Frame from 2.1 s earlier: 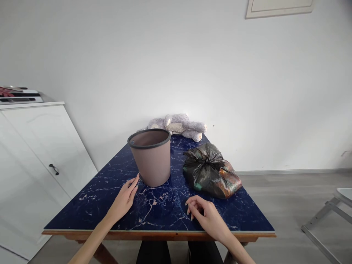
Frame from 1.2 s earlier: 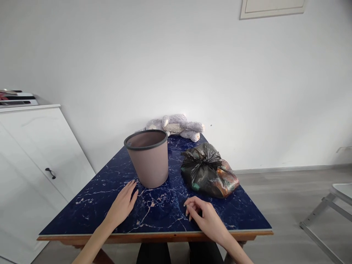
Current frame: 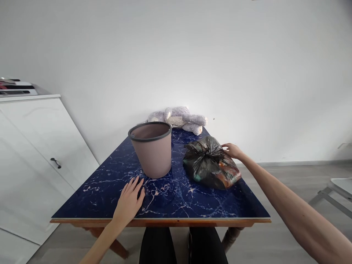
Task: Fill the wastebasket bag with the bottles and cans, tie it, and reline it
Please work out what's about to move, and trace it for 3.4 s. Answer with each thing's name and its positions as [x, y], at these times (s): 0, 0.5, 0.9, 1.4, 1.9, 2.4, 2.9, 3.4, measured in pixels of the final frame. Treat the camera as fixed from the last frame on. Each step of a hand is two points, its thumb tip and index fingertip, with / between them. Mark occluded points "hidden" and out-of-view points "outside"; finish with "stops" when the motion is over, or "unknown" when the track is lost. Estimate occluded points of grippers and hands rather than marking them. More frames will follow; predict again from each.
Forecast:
thin black bin liner: hidden hidden [221, 144] [221, 134] [196, 168] [180, 190] [183, 210] [173, 204]
left hand: [144, 190]/[144, 180] [144, 190]/[144, 180] [144, 190]/[144, 180] [144, 190]/[144, 181] [178, 202]/[179, 183] [168, 176]/[172, 191] [172, 182]/[165, 201] [145, 173]/[148, 161]

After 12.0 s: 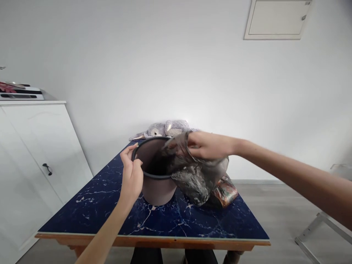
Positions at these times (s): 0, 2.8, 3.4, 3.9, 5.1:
mauve wastebasket: [156, 172] hidden hidden [199, 149] [199, 149]
black plastic trash bag: [222, 191] [222, 191] [222, 191] [222, 191] [187, 190]
left hand: [141, 159]/[136, 148] [145, 198]/[141, 186] [145, 197]/[146, 190] [145, 196]/[146, 189] [169, 174]/[173, 169]

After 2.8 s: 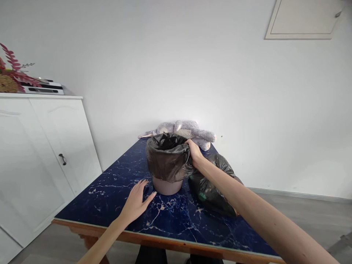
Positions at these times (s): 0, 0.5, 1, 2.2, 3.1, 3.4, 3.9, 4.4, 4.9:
black plastic trash bag: [213, 189] [213, 189] [213, 189] [198, 192] [197, 187] [206, 196] [209, 195] [203, 207] [200, 197]
left hand: [155, 194]/[150, 182] [154, 193]/[155, 187] [154, 192]/[155, 186] [180, 173]/[184, 169] [169, 158]/[168, 161] [169, 173]/[170, 173] [190, 201]/[193, 197] [169, 210]/[168, 207] [186, 221]/[188, 197]

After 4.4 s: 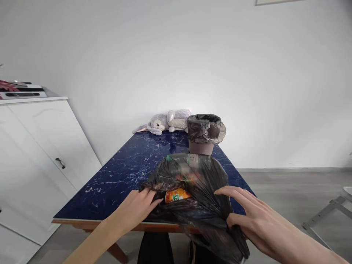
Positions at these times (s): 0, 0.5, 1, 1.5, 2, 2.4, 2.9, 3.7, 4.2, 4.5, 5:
black plastic trash bag: [193, 194] [191, 184] [181, 182] [181, 184] [184, 184] [187, 182] [183, 184] stops
orange soda can: [178, 196] [177, 195] [120, 154] [114, 171] [118, 166] stops
orange soda can: [183, 179] [183, 179] [183, 179] [183, 179] [183, 179] [182, 183] [166, 168] [102, 185] [108, 173] stops
left hand: [159, 201]/[160, 198] [178, 209]/[179, 186] [120, 159]/[105, 141] [120, 170]/[111, 155] [165, 182]/[173, 176] [175, 187]/[185, 176] [161, 171]/[152, 154] [107, 179]/[88, 165] [115, 170]/[96, 157] [151, 188]/[157, 177] [165, 178]/[166, 167]
right hand: [246, 222]/[236, 233] [213, 187]/[205, 184] [209, 185]/[205, 183] [209, 188]/[205, 185] [209, 188]/[204, 184] [209, 187]/[205, 183] [209, 186]/[205, 183] [209, 185]/[205, 183] [210, 185]/[205, 183] [209, 186]/[205, 184] [207, 182]/[201, 175]

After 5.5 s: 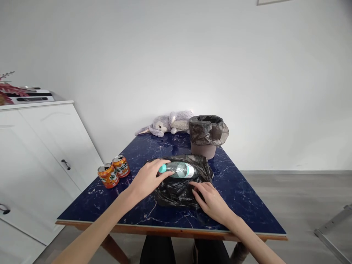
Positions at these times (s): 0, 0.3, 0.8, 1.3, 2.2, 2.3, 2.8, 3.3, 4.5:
black plastic trash bag: [183, 187] [185, 183] [181, 183] [179, 185] [192, 187] [189, 189] [183, 189] stops
clear bottle with teal cap: [178, 170] [140, 169] [88, 184] [93, 180] stops
clear bottle with teal cap: hidden hidden hidden hidden hidden [176, 168] [180, 178] [111, 159] [121, 167]
left hand: [173, 170]/[172, 163] [123, 156]/[123, 151] [89, 161]/[87, 162] [93, 161]/[87, 160] [183, 191]/[182, 178] [176, 186]/[173, 174] [183, 190]/[175, 164] [122, 165]/[110, 155] [143, 194]/[140, 181]
right hand: [195, 191]/[188, 184] [198, 192]/[192, 185] [198, 193]/[193, 188] [184, 186]/[175, 180] [182, 168]/[177, 163] [185, 171]/[177, 166] [176, 182]/[170, 161] [190, 198]/[183, 182] [194, 192]/[189, 184]

